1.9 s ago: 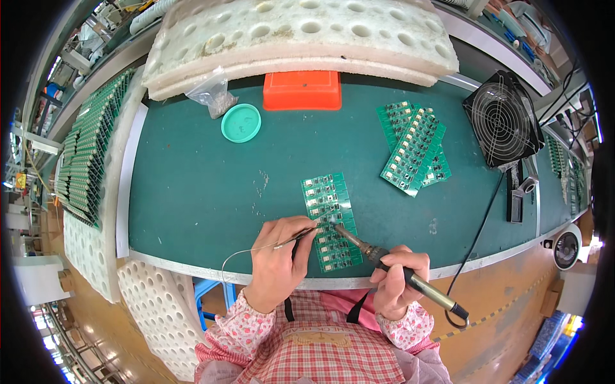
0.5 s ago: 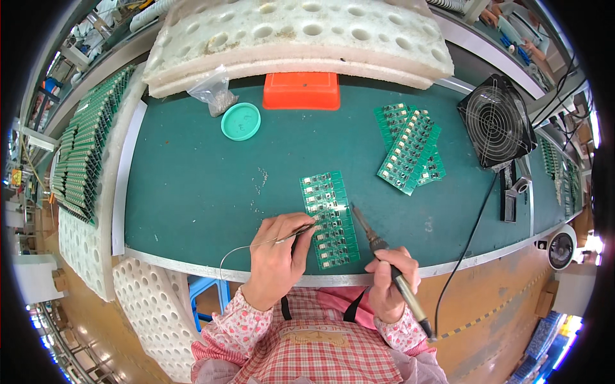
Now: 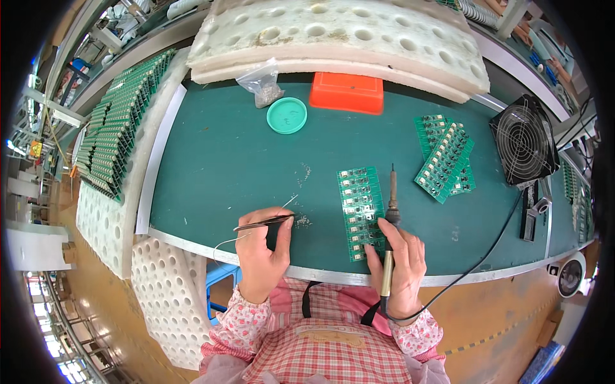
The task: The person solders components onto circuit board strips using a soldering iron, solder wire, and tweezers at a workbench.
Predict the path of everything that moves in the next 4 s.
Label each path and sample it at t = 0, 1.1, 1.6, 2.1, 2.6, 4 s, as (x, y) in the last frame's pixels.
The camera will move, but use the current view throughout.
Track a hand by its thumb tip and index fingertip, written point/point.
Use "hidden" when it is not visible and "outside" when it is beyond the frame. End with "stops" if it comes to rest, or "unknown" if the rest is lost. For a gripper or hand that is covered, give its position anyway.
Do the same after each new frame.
black tweezers: (265, 223) (271, 221) (271, 220) (273, 221) (302, 225) (313, 236)
solder wire: (245, 234) (249, 233) (249, 232) (250, 232) (277, 232) (294, 240)
left hand: (283, 219)/(282, 213) (288, 218)/(288, 213) (288, 217)/(288, 213) (289, 217)/(289, 213) (317, 224)/(320, 217) (332, 232)/(336, 223)

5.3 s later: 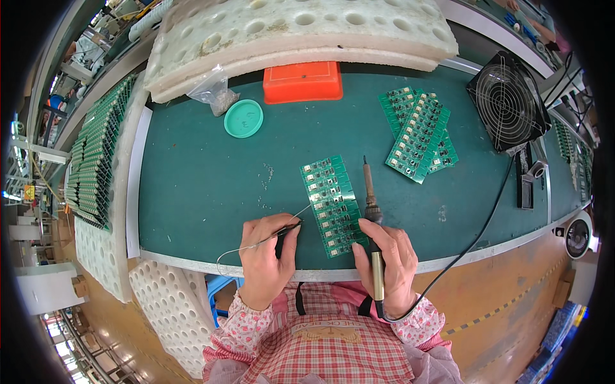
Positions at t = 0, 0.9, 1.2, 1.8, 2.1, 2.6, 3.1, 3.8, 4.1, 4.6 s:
soldering iron: hidden (376, 237) (376, 238) (399, 261) (408, 264) (404, 261) (401, 257) (391, 261) (380, 265) (402, 260)
black tweezers: (277, 233) (298, 233) (297, 234) (299, 233) stops
left hand: (293, 229)/(294, 222) (314, 229)/(317, 219) stops

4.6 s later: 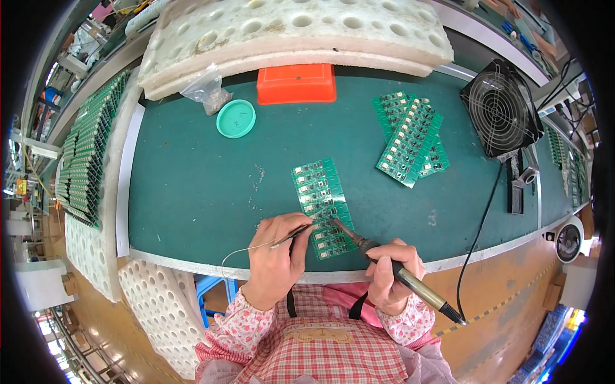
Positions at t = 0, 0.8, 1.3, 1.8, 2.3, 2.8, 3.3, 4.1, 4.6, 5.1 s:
soldering iron: (391, 263) (396, 267) (398, 265) (398, 266) (398, 266) (397, 267) (397, 269) (395, 270) (403, 273) (400, 274)
black tweezers: (292, 235) (240, 236) (246, 240) (250, 245) (250, 243) (251, 242) (285, 243) (289, 247) (291, 247) (294, 245)
solder wire: (254, 247) (226, 242) (233, 247) (239, 249) (238, 249) (240, 248) (260, 252) stops
left hand: (304, 229)/(306, 221) (263, 231)/(259, 223) (265, 235)/(262, 230) (266, 235)/(265, 231) (267, 234)/(265, 231) (271, 235)/(269, 229) (300, 236)/(302, 229) (304, 238)/(306, 230) stops
right hand: (372, 254)/(373, 252) (382, 261)/(382, 255) (397, 265)/(390, 256) (397, 267)/(391, 259) (396, 269)/(390, 259) (392, 269)/(389, 256) (385, 267)/(383, 258) (382, 269)/(382, 260) (396, 274)/(392, 263) (394, 284)/(392, 268)

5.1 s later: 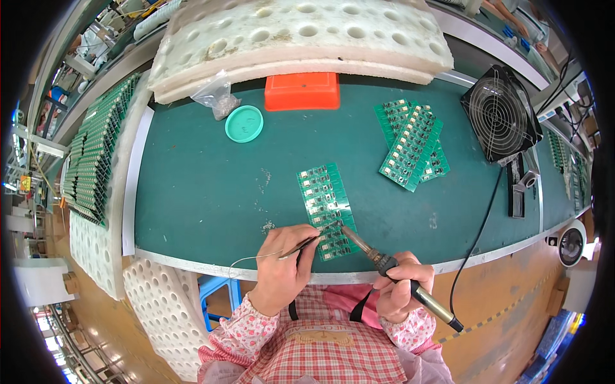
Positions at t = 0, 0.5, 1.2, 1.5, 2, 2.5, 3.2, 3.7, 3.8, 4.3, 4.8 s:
soldering iron: (402, 276) (401, 276) (385, 273) (376, 277) (394, 268) (394, 267) (398, 266) stops
black tweezers: (299, 247) (301, 248) (298, 247) (298, 248) (298, 246) (269, 248) (252, 243) stops
solder wire: (267, 254) (267, 255) (265, 255) (265, 255) (266, 254) (254, 253) (240, 248) (244, 249) stops
left hand: (312, 240)/(315, 233) (313, 241)/(315, 234) (310, 241)/(313, 233) (312, 240)/(315, 232) (312, 240)/(313, 234) (283, 241)/(283, 236) (267, 239)/(264, 234) (269, 237)/(268, 231) stops
right hand: (396, 285)/(394, 269) (393, 281)/(390, 270) (362, 264)/(366, 261) (357, 271)/(360, 267) (379, 263)/(379, 258) (378, 261)/(380, 255) (390, 261)/(387, 254) (392, 266)/(390, 256) stops

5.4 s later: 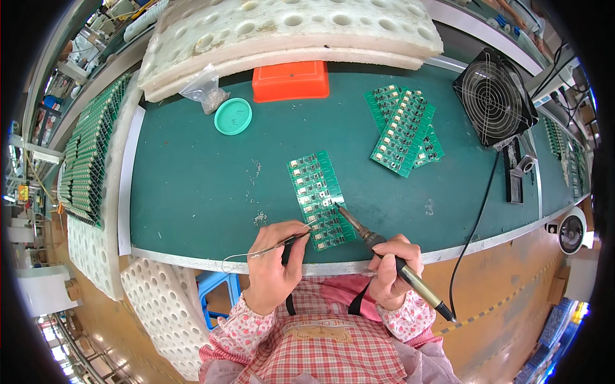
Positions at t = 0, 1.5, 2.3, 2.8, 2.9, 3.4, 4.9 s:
soldering iron: (394, 258) (398, 269) (395, 273) (383, 270) (382, 271) (371, 279) (370, 229)
black tweezers: (283, 243) (289, 249) (290, 247) (291, 248) (291, 249) (293, 248) (246, 250)
solder wire: (262, 251) (265, 254) (264, 254) (263, 254) (262, 255) (264, 254) (235, 254)
left hand: (299, 236)/(299, 229) (303, 239)/(307, 231) (305, 239)/(307, 231) (306, 239)/(308, 231) (306, 239)/(308, 231) (307, 240)/(309, 230) (261, 242)/(258, 236)
right hand: (377, 253)/(379, 246) (391, 272)/(387, 264) (386, 275)/(383, 267) (361, 263)/(363, 259) (359, 263)/(361, 260) (348, 272)/(351, 267) (349, 235)/(357, 212)

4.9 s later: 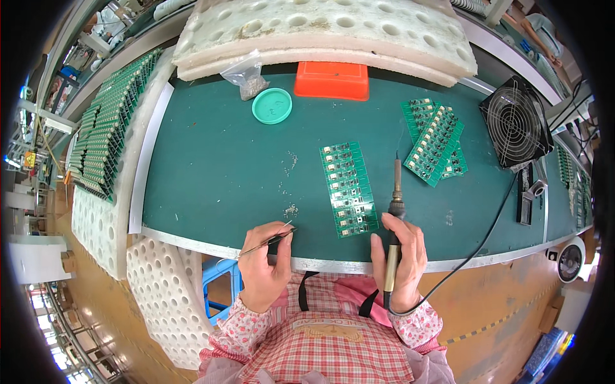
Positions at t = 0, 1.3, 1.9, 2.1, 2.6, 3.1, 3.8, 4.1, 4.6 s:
soldering iron: (395, 232) (395, 236) (412, 264) (411, 265) (411, 266) (417, 272) (412, 280) (412, 280) (406, 271)
black tweezers: (269, 242) (273, 232) (309, 242) stops
solder wire: (258, 245) (262, 237) (293, 246) stops
left hand: (285, 235)/(284, 229) (288, 225)/(286, 221) (325, 236)/(328, 230) (325, 235)/(328, 230) (325, 234)/(328, 231) (326, 234)/(331, 228) stops
right hand: (373, 236)/(387, 215) (379, 240)/(389, 223) (396, 258)/(402, 252) (395, 259)/(400, 252) (395, 261)/(400, 254) (409, 274)/(407, 264) (404, 286)/(401, 276) (403, 285)/(400, 277) (387, 263)/(388, 260)

